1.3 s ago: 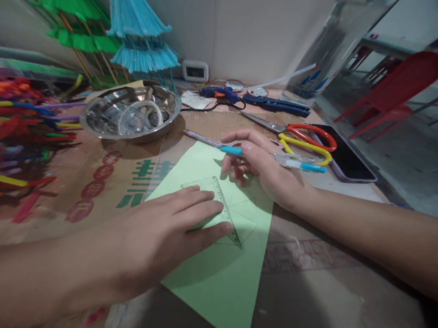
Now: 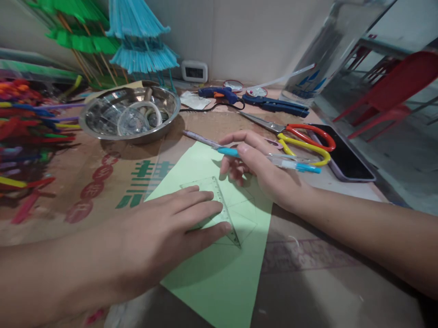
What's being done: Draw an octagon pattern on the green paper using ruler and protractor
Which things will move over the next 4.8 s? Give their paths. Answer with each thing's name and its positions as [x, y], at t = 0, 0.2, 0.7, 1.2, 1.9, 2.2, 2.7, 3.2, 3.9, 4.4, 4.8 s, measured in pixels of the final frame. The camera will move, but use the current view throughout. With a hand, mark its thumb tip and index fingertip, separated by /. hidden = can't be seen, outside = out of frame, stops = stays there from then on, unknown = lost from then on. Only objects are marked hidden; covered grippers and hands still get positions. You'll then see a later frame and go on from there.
clear triangular ruler: [215, 203] [217, 212] [216, 206] stops
left hand: [205, 242]/[230, 230] [214, 244]/[228, 238] [201, 251]/[232, 233] [199, 247]/[231, 232] [199, 250]/[231, 232] [200, 248]/[232, 229] [200, 251]/[232, 230] [196, 243]/[232, 229] [200, 251]/[229, 235] [204, 243]/[227, 234] [203, 244]/[227, 234]

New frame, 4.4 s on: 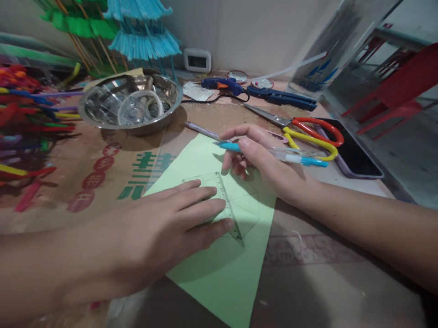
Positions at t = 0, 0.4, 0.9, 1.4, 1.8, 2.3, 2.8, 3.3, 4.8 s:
blue and clear pen: [271, 154] [271, 154] [271, 155] [270, 155] [270, 154] [270, 155] [289, 154] [282, 154] [280, 153]
right hand: [228, 133]/[221, 140] [227, 133]/[221, 140] [229, 134]/[221, 140] [227, 135]/[220, 141] [228, 134]/[220, 141] [228, 136]/[220, 141] [220, 160]/[237, 164] [224, 163]/[240, 165] [223, 164]/[240, 165]

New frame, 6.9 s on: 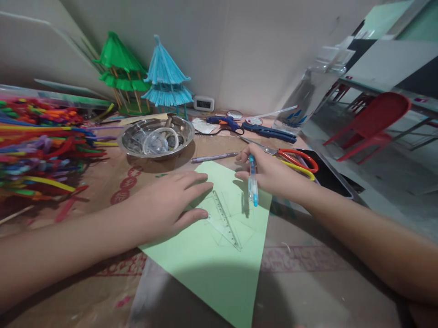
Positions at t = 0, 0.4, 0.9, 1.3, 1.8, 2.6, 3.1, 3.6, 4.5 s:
green paper sheet: [216, 232] [216, 232] [217, 230] [215, 233] [213, 214] [217, 218] stops
clear triangular ruler: [218, 217] [218, 218] [218, 217] [218, 220] [206, 206] [212, 217] stops
blue and clear pen: [253, 179] [230, 180] [219, 181] [216, 184] [245, 177] [281, 182] [274, 177] stops
light purple pencil: [216, 158] [207, 159] [201, 151] [214, 154] stops
left hand: [209, 211]/[210, 188] [208, 210]/[208, 192] [209, 209]/[208, 193] [207, 209]/[208, 194] [207, 211]/[213, 196] [214, 225]/[203, 205] [214, 223]/[200, 207] [214, 220]/[201, 205] [212, 224]/[205, 224]
right hand: [236, 176]/[242, 165] [220, 176]/[222, 166] [209, 176]/[205, 169] [214, 175]/[203, 169] [236, 167]/[242, 159] [226, 187]/[233, 190] [230, 185]/[245, 188] [231, 185]/[244, 189] [229, 181]/[244, 185]

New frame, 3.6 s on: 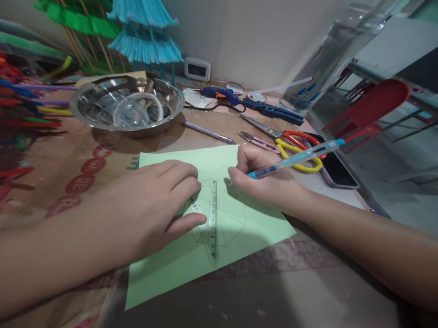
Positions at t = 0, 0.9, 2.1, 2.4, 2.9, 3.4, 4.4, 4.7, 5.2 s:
left hand: [209, 215]/[193, 194] [206, 221]/[197, 216] [206, 221]/[195, 212] [205, 221]/[192, 213] [208, 221]/[195, 211] [208, 222]/[194, 212] [206, 221]/[210, 198] stops

